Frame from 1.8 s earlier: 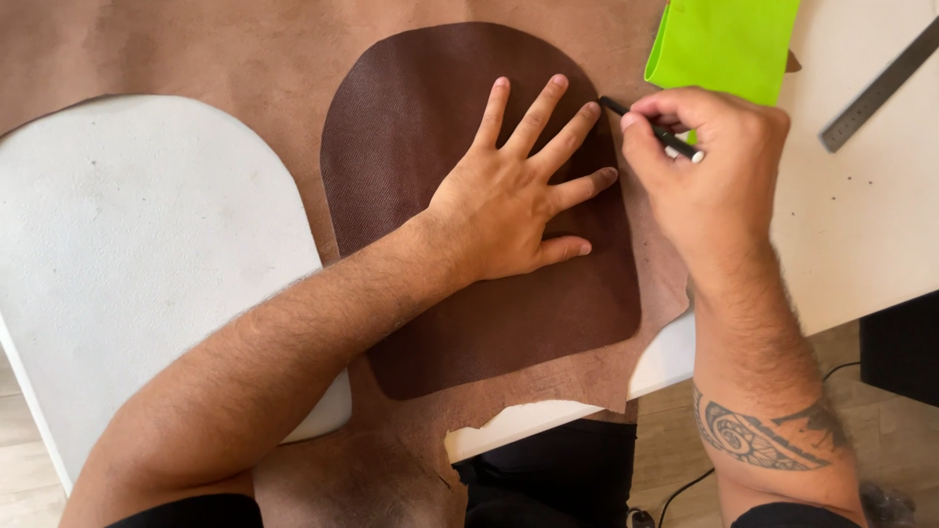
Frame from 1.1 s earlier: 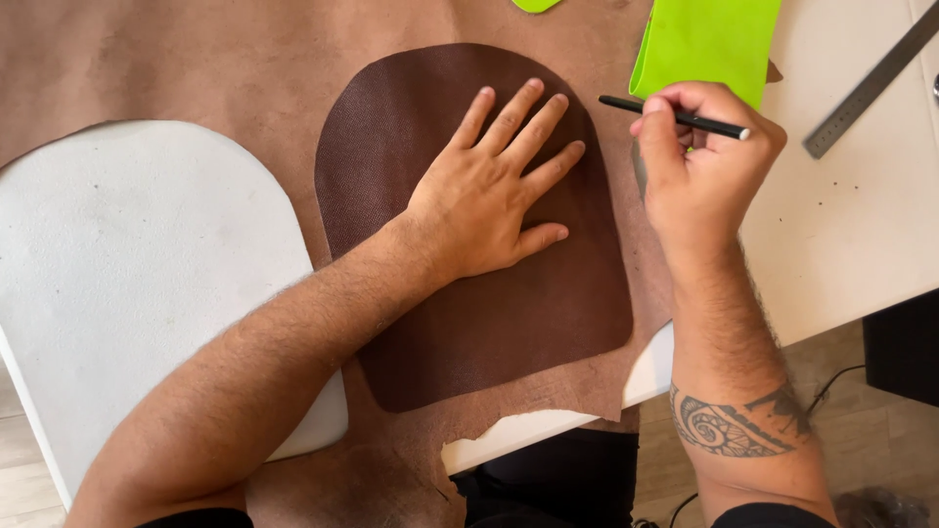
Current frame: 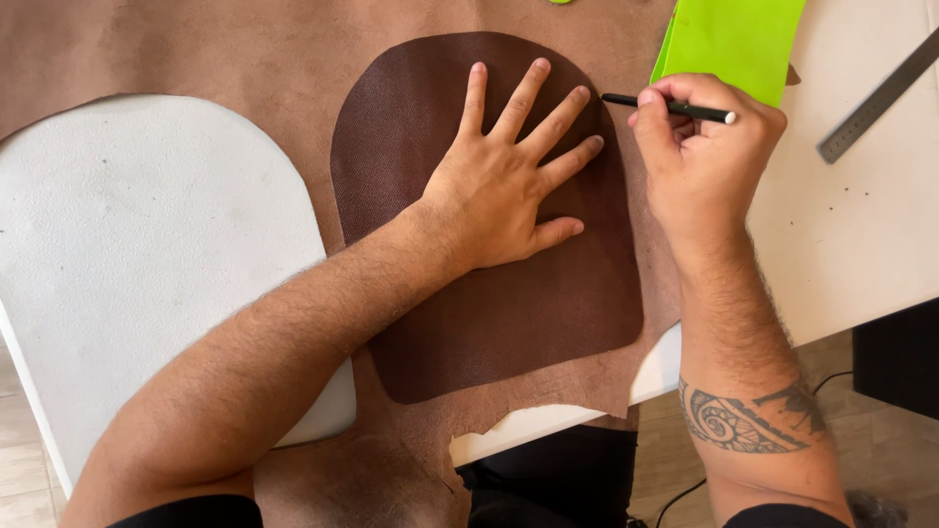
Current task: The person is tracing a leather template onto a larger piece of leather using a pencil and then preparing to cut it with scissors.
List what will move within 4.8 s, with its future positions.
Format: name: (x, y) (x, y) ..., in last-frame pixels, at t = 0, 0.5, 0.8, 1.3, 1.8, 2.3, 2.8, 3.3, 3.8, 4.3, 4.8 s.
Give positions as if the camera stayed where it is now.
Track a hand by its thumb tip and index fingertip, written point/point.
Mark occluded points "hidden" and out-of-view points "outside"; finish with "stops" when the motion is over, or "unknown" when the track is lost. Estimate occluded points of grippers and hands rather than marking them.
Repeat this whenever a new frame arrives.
black pen with white end: (671, 107) (654, 81) (650, 60) (625, 34) (595, 13) outside (644, 47) (639, 51) (637, 48) (605, 35) (558, 32)
left hand: (588, 233)/(602, 141) (586, 233)/(601, 141) (585, 232)/(599, 140) (583, 231)/(598, 139) (582, 232)/(598, 140) (578, 205)/(577, 108) (557, 225)/(549, 101) (539, 233)/(538, 104) (540, 229)/(538, 103) (541, 225)/(540, 101) (540, 226)/(540, 93)
right hand: (651, 86)/(645, 96) (633, 63)/(630, 75) (626, 47)/(625, 71) (602, 24)/(602, 46) (570, 1)/(570, 23) outside (657, 14)/(625, 42) (648, 19)/(614, 49) (643, 18)/(612, 50) (606, 7)/(582, 40) (553, 5)/(535, 29)

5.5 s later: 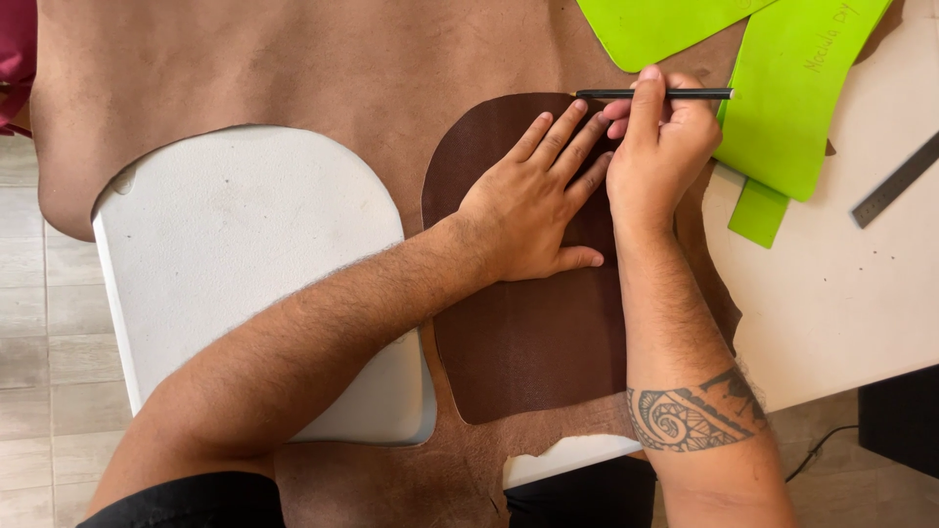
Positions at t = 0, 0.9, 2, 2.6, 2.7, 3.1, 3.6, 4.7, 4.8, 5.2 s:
black pen with white end: (653, 94) (666, 92) (651, 68) (603, 68) (595, 67) (612, 66) (592, 68) (509, 105) (505, 111) (491, 128)
left hand: (609, 264)/(618, 148) (594, 261)/(585, 148) (594, 259)/(583, 145) (596, 259)/(581, 137) (595, 258)/(579, 138) (595, 260)/(582, 137) (594, 258)/(580, 140) (588, 241)/(584, 148) (584, 237)/(584, 149) (584, 233)/(585, 155)
right hand: (654, 72)/(630, 94) (680, 72)/(653, 88) (662, 45)/(639, 78) (602, 42)/(585, 78) (592, 44)/(576, 77) (612, 39)/(594, 74) (588, 42)/(574, 69) (484, 84)/(489, 117) (479, 89)/(485, 119) (460, 106)/(471, 130)

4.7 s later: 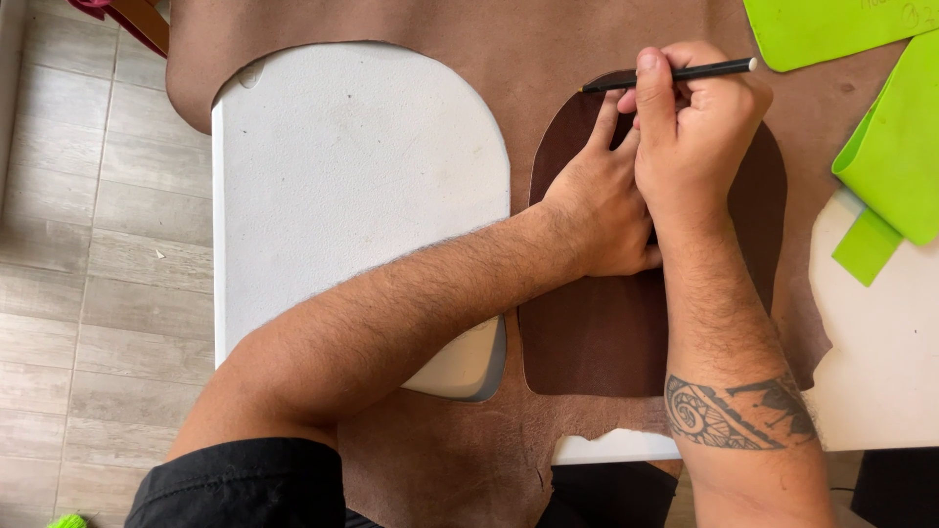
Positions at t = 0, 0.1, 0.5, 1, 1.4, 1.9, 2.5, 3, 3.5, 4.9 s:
black pen with white end: (671, 76) (664, 81) (648, 96) (632, 106) (624, 124) (762, 69) (792, 74) (667, 116) (613, 126) (594, 154)
left hand: (686, 240)/(708, 143) (683, 235)/(708, 144) (681, 231)/(705, 150) (675, 221)/(678, 189) (678, 228)/(692, 149) (690, 244)/(715, 127) (643, 318)/(658, 217) (631, 379)/(640, 270) stops
right hand: (654, 48)/(639, 85) (648, 52)/(635, 87) (627, 66)/(620, 96) (606, 83)/(602, 108) (594, 101)/(597, 136) (803, 45)/(754, 65) (835, 59)/(785, 70) (670, 88)/(635, 121) (608, 98)/(594, 143) (592, 114)/(597, 170)

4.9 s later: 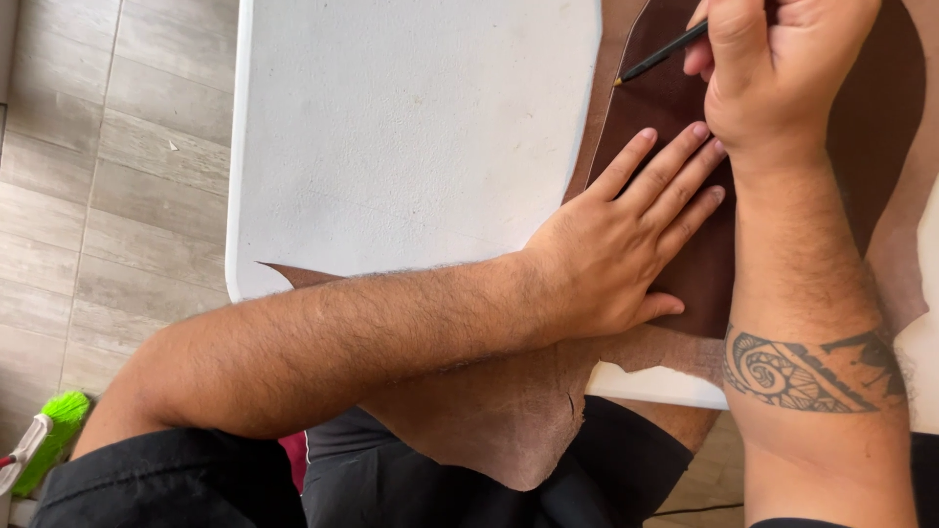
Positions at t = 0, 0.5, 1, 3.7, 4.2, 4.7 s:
black pen with white end: (707, 28) (674, 61) hidden (687, 161) (665, 168) (650, 171)
right hand: outside/(703, 54) (689, 3)/(680, 60) unknown

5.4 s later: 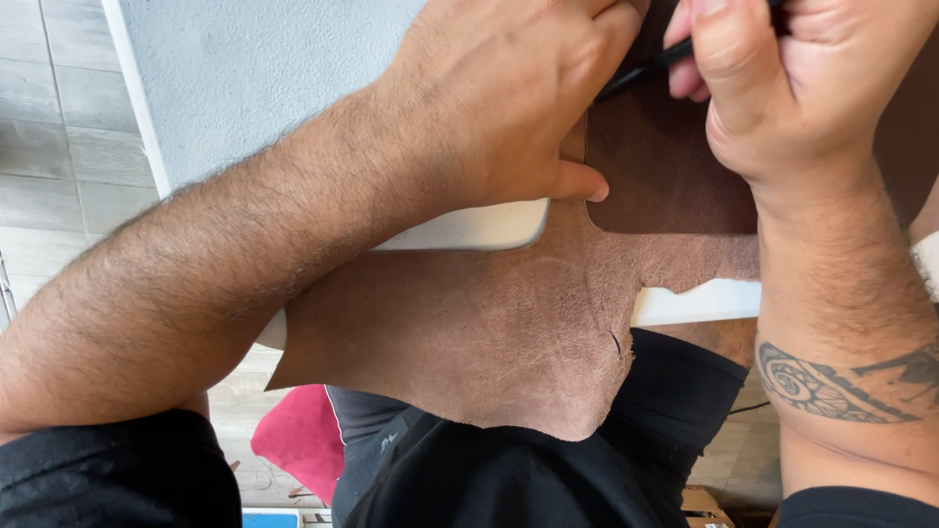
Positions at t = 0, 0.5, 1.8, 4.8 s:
black pen with white end: (695, 41) (703, 53) hidden (756, 207)
left hand: (598, 197)/(596, 50) (598, 202)/(605, 45) (642, 132)/(587, 50) (619, 161)/(647, 155)
right hand: outside/(686, 39) outside/(674, 50) outside (712, 170)/(685, 194)

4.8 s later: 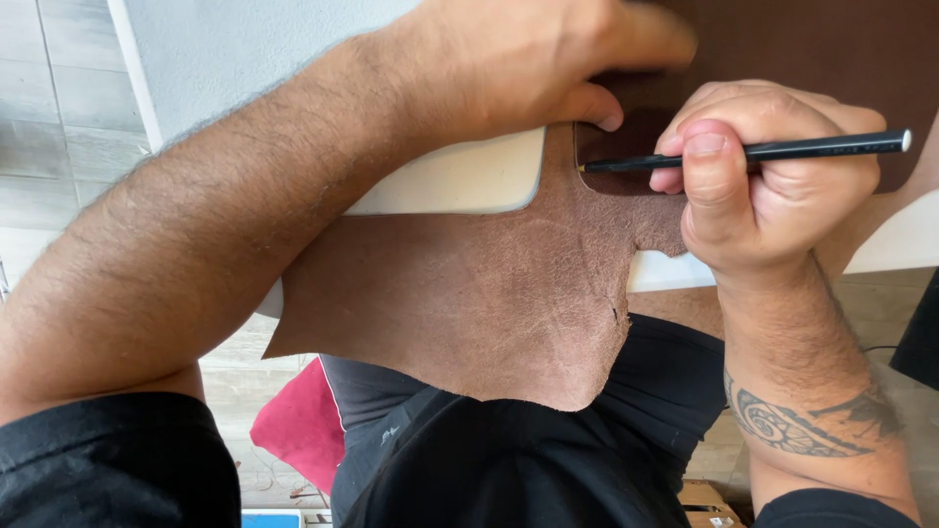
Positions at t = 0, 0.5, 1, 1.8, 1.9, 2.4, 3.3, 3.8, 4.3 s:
black pen with white end: (745, 153) (746, 160) (758, 161) (788, 163) (786, 172) (821, 179) (892, 155) hidden hidden
left hand: (611, 126)/(639, 118) (606, 153)/(617, 150) (619, 153)/(635, 164) (629, 185)/(642, 157) (644, 190)/(656, 149) (651, 186)/(666, 176) (735, 184)/(723, 177) (772, 179)/(752, 177) (816, 195)/(778, 190)
right hand: (701, 113)/(676, 148) (696, 122)/(673, 152) (706, 123)/(684, 160) (723, 140)/(724, 165) (718, 157)/(726, 168) (755, 165)/(769, 169) (833, 142)/(843, 156) unknown

